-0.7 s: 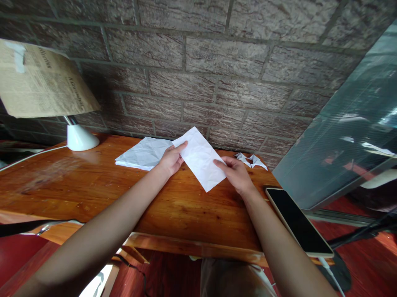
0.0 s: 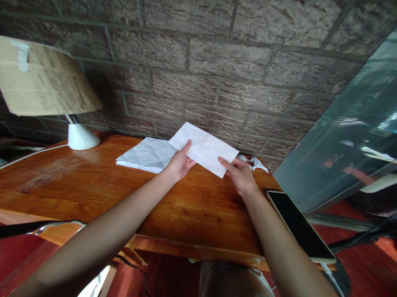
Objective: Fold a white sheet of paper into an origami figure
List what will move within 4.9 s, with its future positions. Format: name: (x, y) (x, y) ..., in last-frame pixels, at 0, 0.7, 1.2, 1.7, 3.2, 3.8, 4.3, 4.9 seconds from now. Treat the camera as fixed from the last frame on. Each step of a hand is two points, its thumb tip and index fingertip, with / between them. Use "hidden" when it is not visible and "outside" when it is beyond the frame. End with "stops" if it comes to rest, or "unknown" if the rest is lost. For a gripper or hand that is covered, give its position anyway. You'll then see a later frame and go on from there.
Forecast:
folded white paper sheet: (203, 149) (206, 174) (208, 171) (200, 172) (196, 177) (199, 172) (200, 172) (202, 172)
left hand: (193, 139)/(197, 142) (209, 163)/(210, 163) (205, 160)/(205, 161) (203, 155)/(200, 159) (204, 163)/(202, 165) (205, 159)/(203, 160) (206, 162)/(205, 160) (206, 158)/(205, 159)
right hand: (219, 158)/(217, 156) (219, 163)/(218, 162) (221, 161)/(222, 158) (222, 174)/(213, 167) (212, 170)/(211, 169) (219, 158)/(220, 159) (218, 160)/(218, 159) (221, 158)/(224, 161)

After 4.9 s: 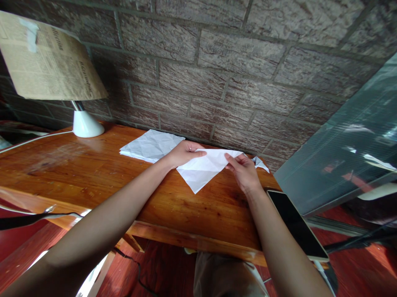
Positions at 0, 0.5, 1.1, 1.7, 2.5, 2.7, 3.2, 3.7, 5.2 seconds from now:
folded white paper sheet: (205, 167) (201, 201) (214, 204) (221, 204) (225, 203) (224, 202) (223, 204) (208, 199) (215, 201)
left hand: (210, 154)/(208, 155) (213, 157)/(211, 161) (213, 158)/(216, 159) (210, 160)/(208, 160) (203, 163)/(201, 163) (205, 163)/(201, 163) (207, 164)/(204, 158) (207, 152)/(210, 154) (208, 156)/(208, 154)
right hand: (224, 155)/(227, 158) (209, 170)/(204, 170) (208, 171)/(202, 170) (208, 171)/(203, 170) (207, 173)/(203, 173) (207, 172)/(203, 172) (208, 170)/(205, 169) (208, 169)/(206, 166) (209, 167)/(206, 165)

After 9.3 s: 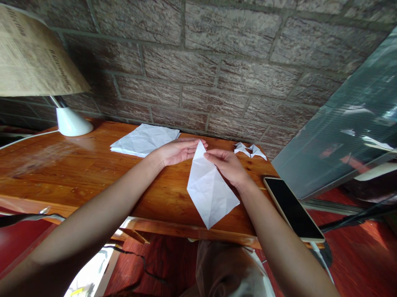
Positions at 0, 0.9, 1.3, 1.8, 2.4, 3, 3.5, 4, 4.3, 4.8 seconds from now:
folded white paper sheet: (209, 187) (206, 189) (206, 189) (205, 189) (206, 189) (205, 189) (203, 188) (201, 188) (203, 186) (198, 185)
left hand: (199, 141)/(205, 142) (203, 144)/(204, 144) (203, 144)/(204, 145) (203, 144)/(203, 145) (202, 143)/(203, 144) (202, 143)/(202, 143) (205, 142)/(204, 146) (204, 146)/(203, 144) (206, 148)/(204, 146) (204, 139)/(204, 145)

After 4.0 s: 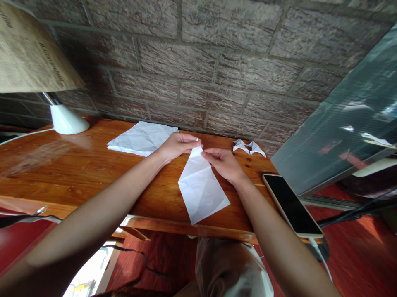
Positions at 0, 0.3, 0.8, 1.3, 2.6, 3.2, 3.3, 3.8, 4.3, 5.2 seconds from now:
folded white paper sheet: (200, 186) (202, 183) (197, 182) (191, 181) (192, 174) (191, 180) (192, 180) (197, 171) (198, 165) (201, 162)
left hand: (203, 143)/(202, 141) (205, 145)/(203, 143) (203, 136)/(203, 142) (204, 138)/(201, 142) (205, 140)/(202, 145) (202, 137)/(204, 139) (203, 137)/(202, 139) (206, 143)/(196, 155) (205, 146)/(195, 158) (205, 143)/(200, 153)
right hand: (201, 153)/(197, 155) (202, 152)/(199, 154) (198, 159)/(196, 158) (198, 154)/(197, 161) (196, 161)/(195, 162) (195, 163)/(194, 164) (195, 161)/(194, 165) (202, 153)/(200, 159) (205, 148)/(204, 156) (209, 147)/(208, 148)

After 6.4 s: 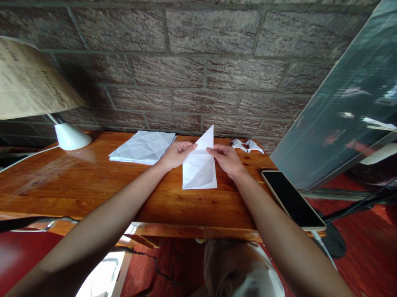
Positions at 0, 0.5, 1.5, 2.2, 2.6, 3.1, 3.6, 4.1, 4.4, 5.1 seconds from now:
folded white paper sheet: (200, 163) (203, 161) (206, 157) (208, 174) (201, 180) (200, 182) (197, 180) (199, 181) (197, 185) (199, 188)
left hand: (199, 145)/(197, 154) (200, 149)/(199, 154) (200, 157)/(203, 148) (209, 162)/(198, 167) (209, 155)/(206, 162) (211, 161)/(207, 163) (208, 154)/(206, 160) (207, 149)/(205, 158) stops
right hand: (205, 148)/(205, 151) (207, 146)/(208, 150) (212, 143)/(212, 147) (215, 140)/(214, 142) (209, 143)/(208, 145) (215, 137)/(211, 144) (215, 138)/(211, 144) (211, 142)/(208, 145) (208, 144)/(205, 146) (206, 147)/(205, 145)

